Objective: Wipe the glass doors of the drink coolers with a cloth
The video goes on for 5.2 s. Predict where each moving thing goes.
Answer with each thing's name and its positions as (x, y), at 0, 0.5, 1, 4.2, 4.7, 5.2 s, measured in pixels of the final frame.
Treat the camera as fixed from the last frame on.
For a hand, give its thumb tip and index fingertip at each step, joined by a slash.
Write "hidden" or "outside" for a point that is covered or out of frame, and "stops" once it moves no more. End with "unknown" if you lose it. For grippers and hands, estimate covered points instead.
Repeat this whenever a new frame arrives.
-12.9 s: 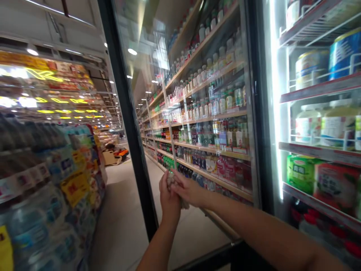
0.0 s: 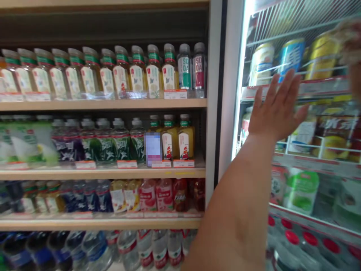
left hand: (306, 102)/(297, 77) (301, 104)/(294, 81) (310, 100)/(304, 69) unknown

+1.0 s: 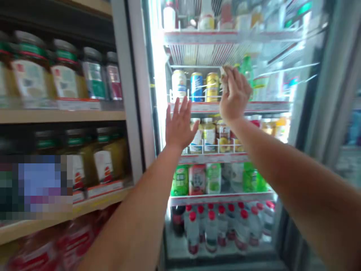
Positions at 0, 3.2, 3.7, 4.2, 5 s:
beige patterned cloth: (227, 77) (236, 88) (236, 93) (231, 156) (228, 165)
right hand: (226, 87)/(225, 72) (240, 103)/(235, 84) (239, 106)/(234, 87) (246, 164)/(230, 156) (239, 174)/(229, 166)

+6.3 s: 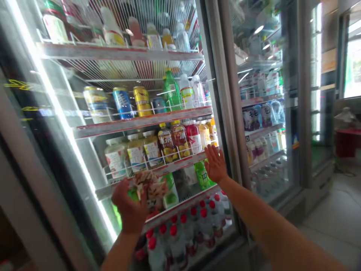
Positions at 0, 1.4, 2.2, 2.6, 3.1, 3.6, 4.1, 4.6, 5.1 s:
beige patterned cloth: (148, 186) (178, 174) (163, 179) (146, 162) (113, 153) (123, 154) (130, 138) (158, 124) (153, 128)
left hand: (145, 184)/(125, 176) (177, 182)/(184, 171) (173, 186)/(168, 173) (153, 167)/(150, 151) (124, 154)/(109, 135) (133, 162)/(109, 143) (135, 162)/(110, 143) (128, 160)/(121, 141) (129, 160)/(122, 140)
right hand: (205, 161)/(206, 148) (206, 161)/(207, 148) (206, 161)/(206, 147) (206, 161)/(206, 147) (206, 162)/(207, 149) (140, 181)/(121, 167) (137, 142)/(132, 125) (151, 136)/(150, 121) (151, 147)/(145, 132)

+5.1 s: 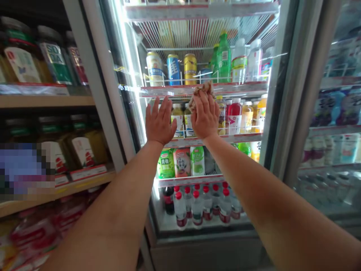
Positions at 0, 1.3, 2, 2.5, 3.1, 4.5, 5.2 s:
beige patterned cloth: (201, 93) (189, 108) (204, 99) (201, 101) (221, 105) (220, 112) (236, 95)
left hand: (176, 120)/(173, 100) (176, 120)/(172, 102) (176, 121)/(174, 101) (176, 121)/(175, 102) (177, 121)/(175, 102) (202, 129)/(203, 112) (202, 129)/(203, 113)
right hand: (195, 112)/(192, 96) (185, 125)/(180, 115) (198, 115)/(199, 99) (197, 120)/(192, 101) (216, 120)/(217, 102) (216, 130)/(213, 115) (224, 117)/(224, 99)

